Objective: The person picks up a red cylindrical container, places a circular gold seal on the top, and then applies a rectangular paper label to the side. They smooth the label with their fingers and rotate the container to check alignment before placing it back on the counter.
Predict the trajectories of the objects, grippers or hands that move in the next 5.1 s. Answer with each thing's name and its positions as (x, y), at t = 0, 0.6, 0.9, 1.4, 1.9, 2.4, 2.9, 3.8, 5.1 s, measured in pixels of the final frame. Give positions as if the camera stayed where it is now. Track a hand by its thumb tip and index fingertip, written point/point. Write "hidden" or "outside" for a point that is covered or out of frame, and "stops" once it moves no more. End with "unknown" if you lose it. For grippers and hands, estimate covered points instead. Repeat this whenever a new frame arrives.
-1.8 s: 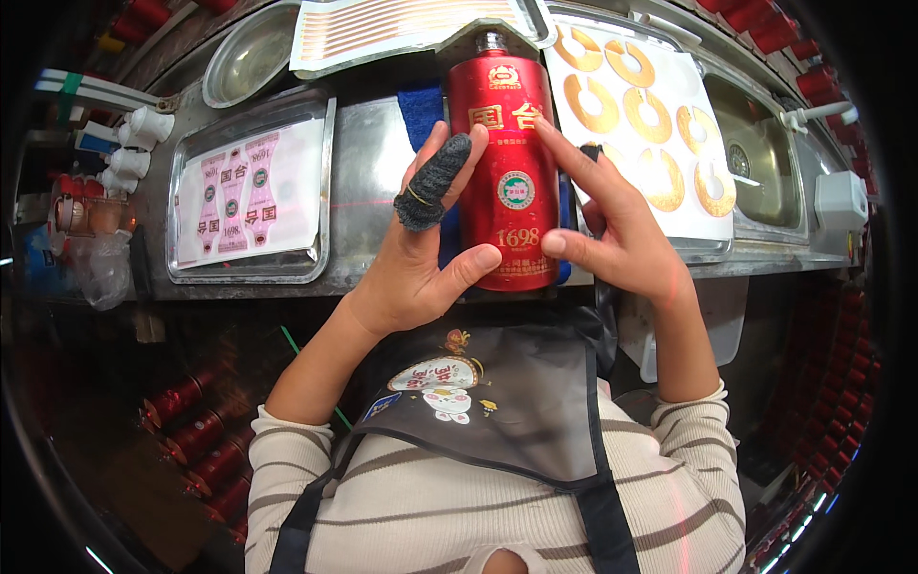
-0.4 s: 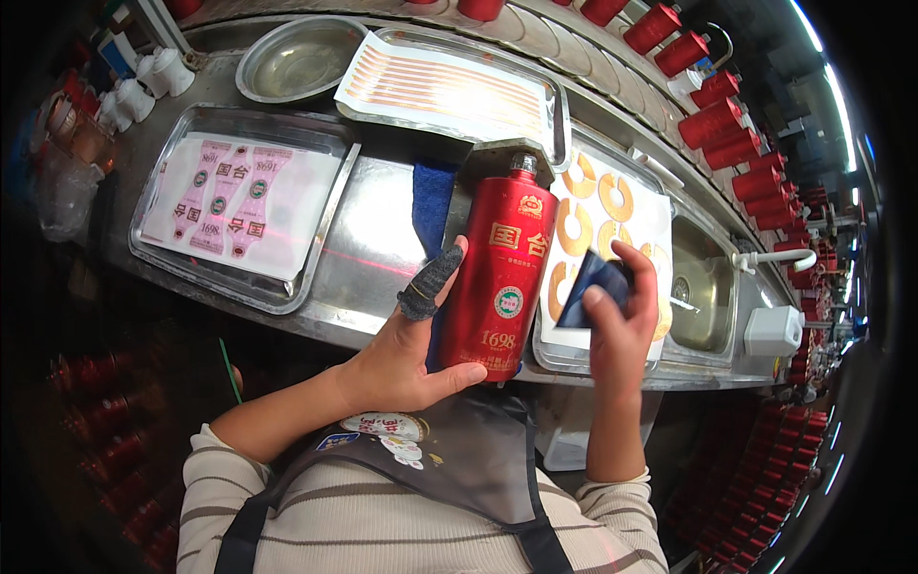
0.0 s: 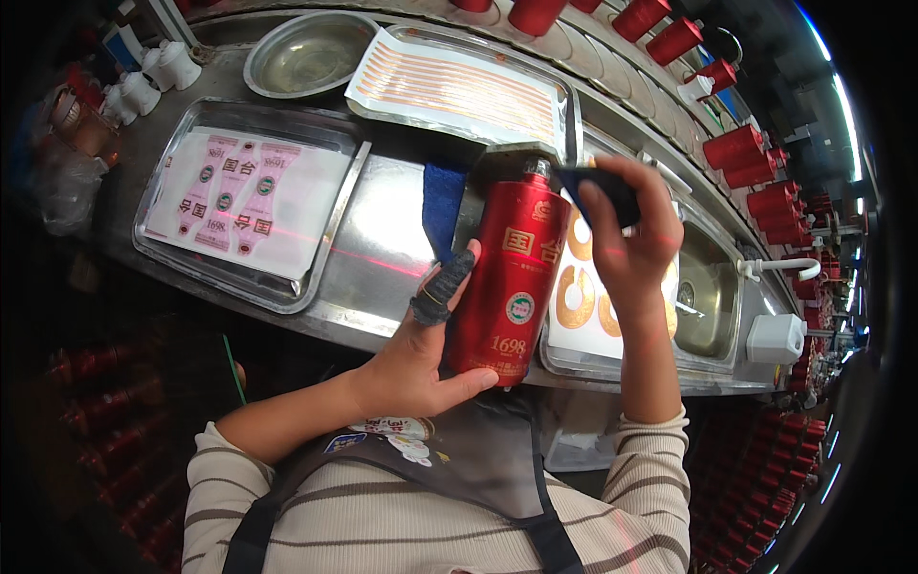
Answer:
dark blue scraper card: (595, 194) (527, 268) (516, 346) (549, 372) (553, 269) (565, 242) (567, 234) (506, 377) (583, 268)
left hand: (491, 382)/(473, 255) (466, 368)/(458, 249) (465, 363)/(451, 261) (485, 380)/(482, 313) (501, 337)/(494, 281) (504, 271)/(493, 244) (441, 284)/(442, 281) (452, 401)/(462, 346) (471, 238)/(457, 206)
right hand: (580, 205)/(592, 182) (532, 304)/(533, 298) (527, 374)/(531, 359) (551, 352)/(568, 344) (557, 254)/(575, 246) (581, 222)/(595, 213) (556, 214)/(565, 200) (499, 404)/(491, 397) (588, 243)/(597, 243)

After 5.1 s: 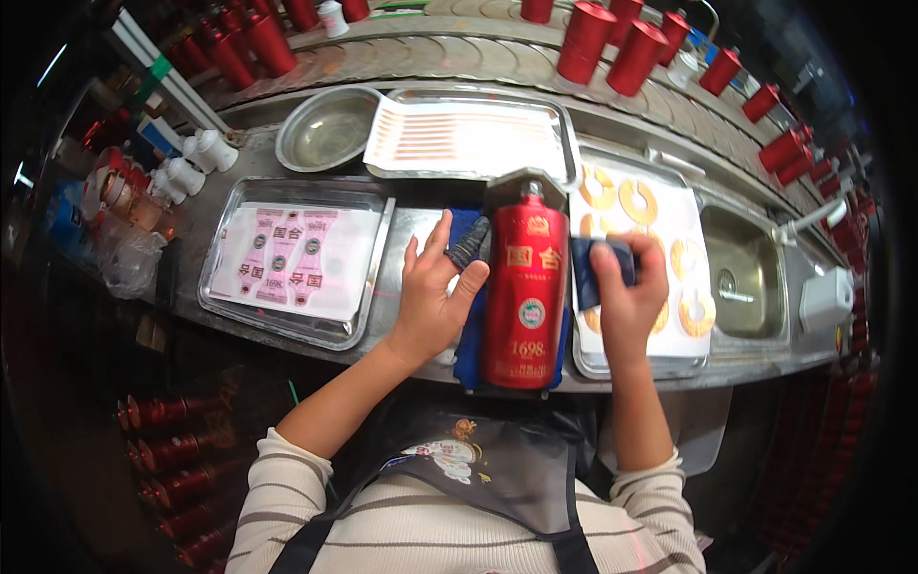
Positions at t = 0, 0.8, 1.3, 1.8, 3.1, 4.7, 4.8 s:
dark blue scraper card: (597, 270) (627, 288) (612, 175) (577, 350) (581, 423) (562, 426) (562, 426)
thin gold decal strip: hidden hidden (581, 111) (535, 386) (519, 370) stops
left hand: (487, 262)/(476, 237) (374, 107)/(366, 96) (576, 79)/(576, 49) (485, 374)/(477, 313) (478, 362)/(471, 321) (515, 367)/(491, 297) (515, 367)/(491, 297)
right hand: (596, 245)/(606, 243) (638, 272)/(641, 259) (580, 135)/(566, 109) (588, 388)/(593, 393) (560, 370)/(565, 376) (541, 365)/(565, 369) (541, 365)/(565, 369)

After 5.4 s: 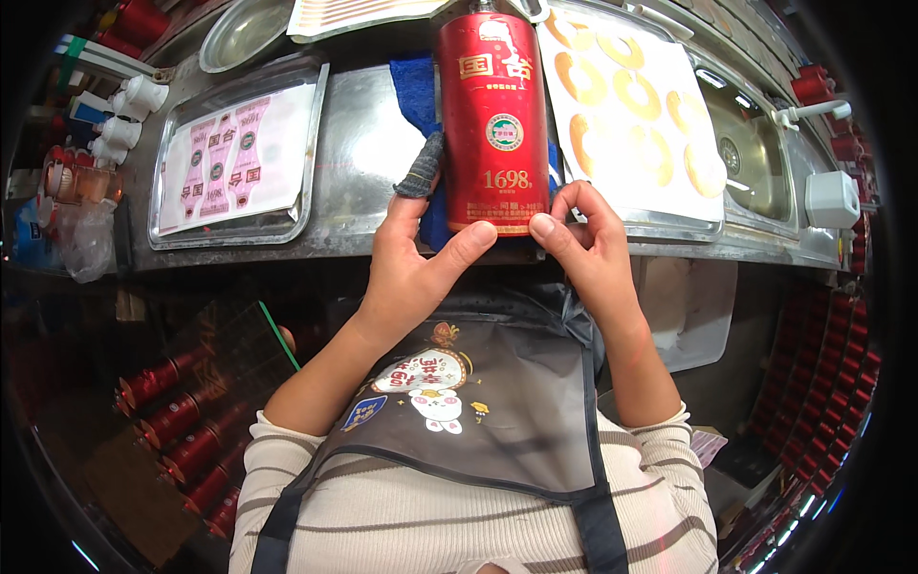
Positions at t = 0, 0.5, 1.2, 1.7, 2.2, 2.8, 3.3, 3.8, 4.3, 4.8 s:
dark blue scraper card: (575, 297) (580, 294) (577, 294) (583, 299) (588, 299) hidden hidden hidden (596, 286) (596, 294)
thin gold decal strip: (511, 230) (518, 232) (521, 233) (526, 232) (537, 230) (523, 231) (539, 226) (509, 234) (534, 230) (510, 231)
left hand: (491, 227)/(446, 146) (502, 235)/(454, 154) (510, 241)/(458, 155) (460, 221)/(460, 164) (489, 296)/(470, 275) (487, 296)/(474, 251) (515, 237)/(513, 199) (458, 277)/(447, 236) (476, 266)/(499, 224) (496, 243)/(481, 163)
right hand: (532, 219)/(559, 227) (554, 214)/(564, 222) (547, 222)/(567, 222) (559, 223)/(579, 219) (568, 217)/(580, 210) (542, 219)/(564, 221) (551, 234)/(557, 231) (567, 236)/(582, 245) (562, 230)/(571, 237) (555, 236)/(563, 243)

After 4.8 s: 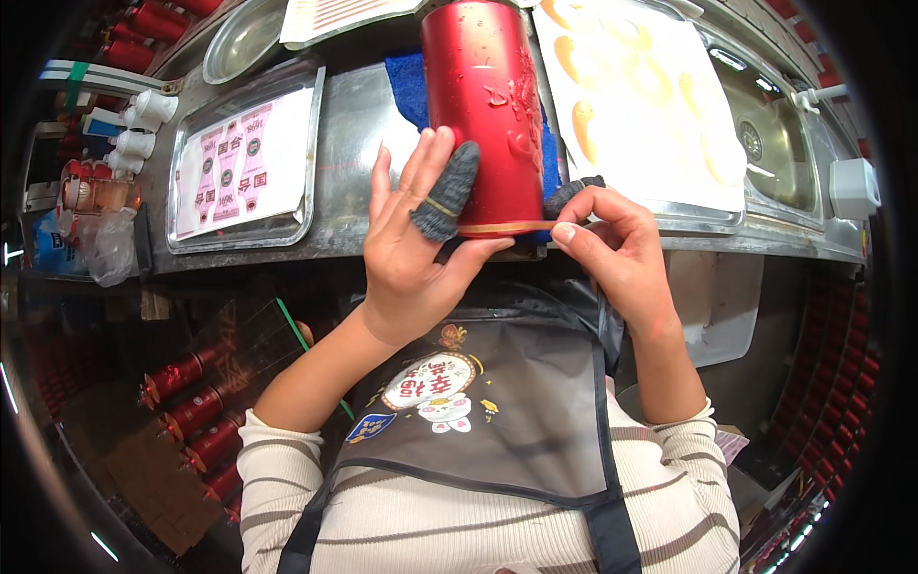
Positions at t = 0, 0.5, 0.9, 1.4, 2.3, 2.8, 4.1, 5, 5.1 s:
red bottle with gold lettering: (483, 118) (484, 116) (481, 111) (485, 119) (481, 120) (481, 115) (475, 119) (448, 120) (445, 120)
dark blue scraper card: (600, 292) (599, 300) (600, 297) (600, 309) (598, 314) (594, 302) (527, 327) stops
thin gold decal strip: (509, 227) (521, 228) (531, 226) (510, 231) (503, 231) (529, 225) (496, 233) (476, 237) (470, 238)
left hand: (496, 239)/(471, 158) (473, 264)/(475, 227) (513, 232)/(522, 163) (456, 262)/(446, 211) (460, 271)/(437, 218) (477, 253)/(499, 223) (466, 263)/(465, 230) (434, 275)/(445, 239) (429, 274)/(441, 238)
right hand: (556, 231)/(565, 238) (562, 225)/(569, 233) (555, 227)/(559, 227) (559, 229)/(563, 235) (559, 226)/(564, 231) (558, 219)/(563, 228) (500, 229)/(537, 193) (495, 233)/(508, 199) (494, 226)/(511, 194)

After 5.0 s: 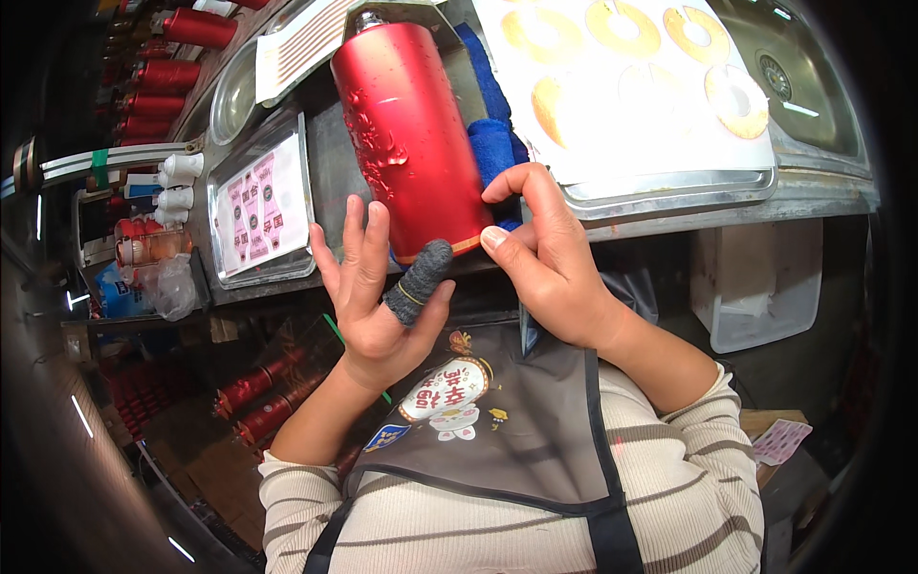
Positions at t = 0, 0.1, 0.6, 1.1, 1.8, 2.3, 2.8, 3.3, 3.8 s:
red bottle with gold lettering: (412, 136) (409, 137) (405, 138) (411, 138) (420, 113) (455, 125) (467, 113) (486, 102) (499, 115)
dark blue scraper card: (526, 330) (518, 332) (515, 334) (525, 324) hidden hidden (551, 296) (428, 242) (551, 236)
thin gold decal strip: (465, 245) (458, 248) (454, 250) (477, 239) (470, 242) (465, 245) (469, 230) (510, 212) (490, 240)
right hand: (477, 241)/(490, 202) (473, 235)/(489, 197) (464, 242)/(484, 198) (496, 233)/(487, 201) (497, 286)/(478, 273) (535, 270)/(523, 260) (525, 275)/(514, 263) (478, 274)/(457, 267) (549, 237)/(540, 215)

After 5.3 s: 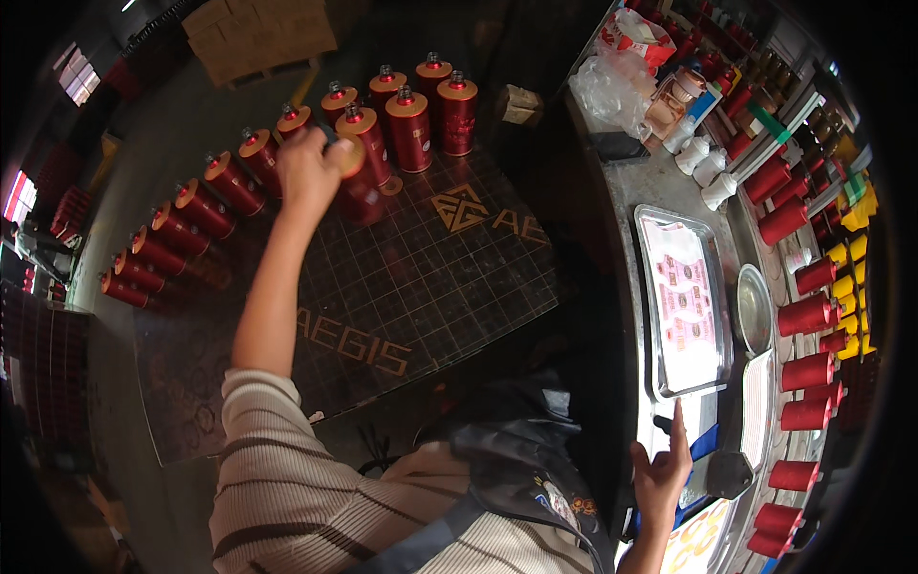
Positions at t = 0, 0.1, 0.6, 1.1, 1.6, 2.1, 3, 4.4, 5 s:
red bottle with gold lettering: (353, 179) (326, 164) (326, 160) hidden hidden hidden hidden hidden hidden
dark blue scraper card: hidden hidden hidden (617, 543) (619, 547) (621, 552) hidden outside (649, 569)
plain red bottle: hidden hidden hidden (826, 347) (811, 318) (799, 412) (707, 446) (699, 422) (681, 409)
gold ring-shaped seal: (696, 525) (696, 525) (696, 525) (696, 525) (696, 525) (696, 525) (696, 525) (696, 525) (680, 545)
left hand: (345, 144)/(329, 142) (319, 130)/(304, 126) (315, 123)/(303, 114) (661, 190)/(659, 170) (822, 326)/(832, 272) (811, 384)/(829, 348) (686, 438)/(707, 401) (669, 424)/(722, 372) (651, 448)/(688, 381)
right hand: (639, 455)/(681, 401) (648, 472)/(690, 425) (632, 487)/(672, 459) (642, 514)/(677, 503) (645, 542)/(665, 539) (646, 525)/(670, 518) (637, 479)/(668, 463) (620, 561)/(623, 558) (669, 549)/(675, 563)

